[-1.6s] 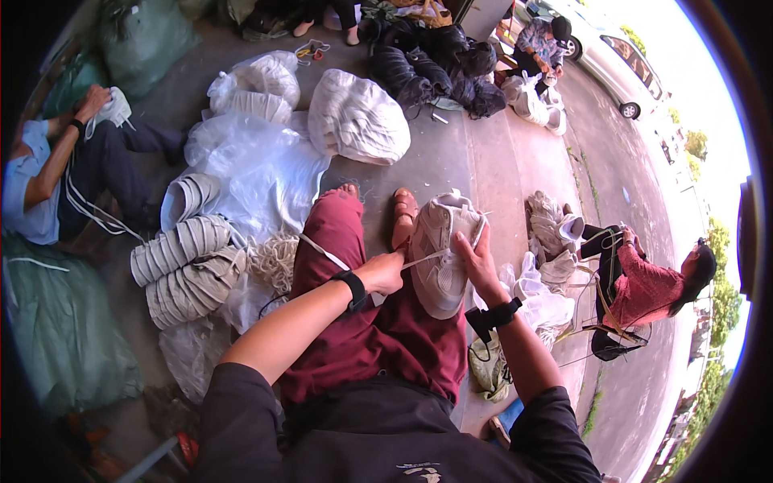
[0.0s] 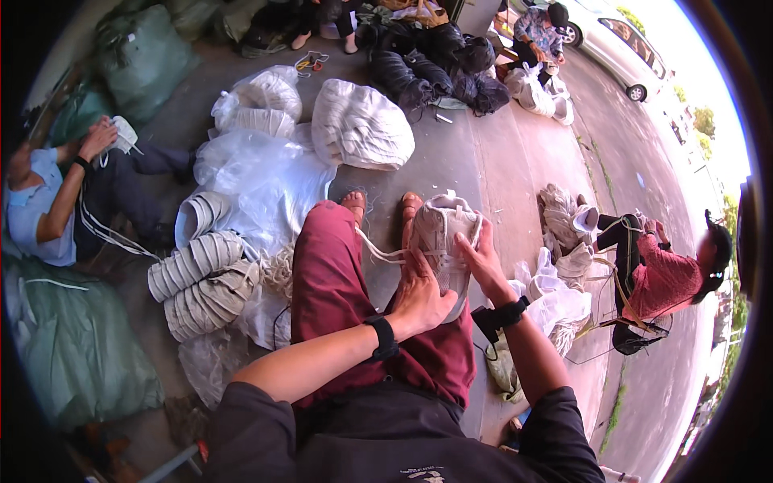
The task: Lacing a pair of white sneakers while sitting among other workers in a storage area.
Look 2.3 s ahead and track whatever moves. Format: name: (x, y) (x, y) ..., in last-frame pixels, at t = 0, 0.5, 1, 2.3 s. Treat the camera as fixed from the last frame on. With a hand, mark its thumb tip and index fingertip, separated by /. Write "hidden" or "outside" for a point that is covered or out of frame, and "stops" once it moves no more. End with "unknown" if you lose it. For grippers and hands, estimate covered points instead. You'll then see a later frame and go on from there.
white sneaker upper: (443, 251) (423, 248) (403, 235) (172, 144)
white shoelace: (386, 255) (367, 265) (341, 255) (289, 173)
left hand: (455, 289)/(418, 246) (446, 297)/(391, 249) (416, 288)/(364, 231) (191, 163)/(196, 155)
right hand: (461, 233)/(480, 210) (434, 231)/(445, 215) (403, 246)/(445, 203) (439, 184)/(437, 199)

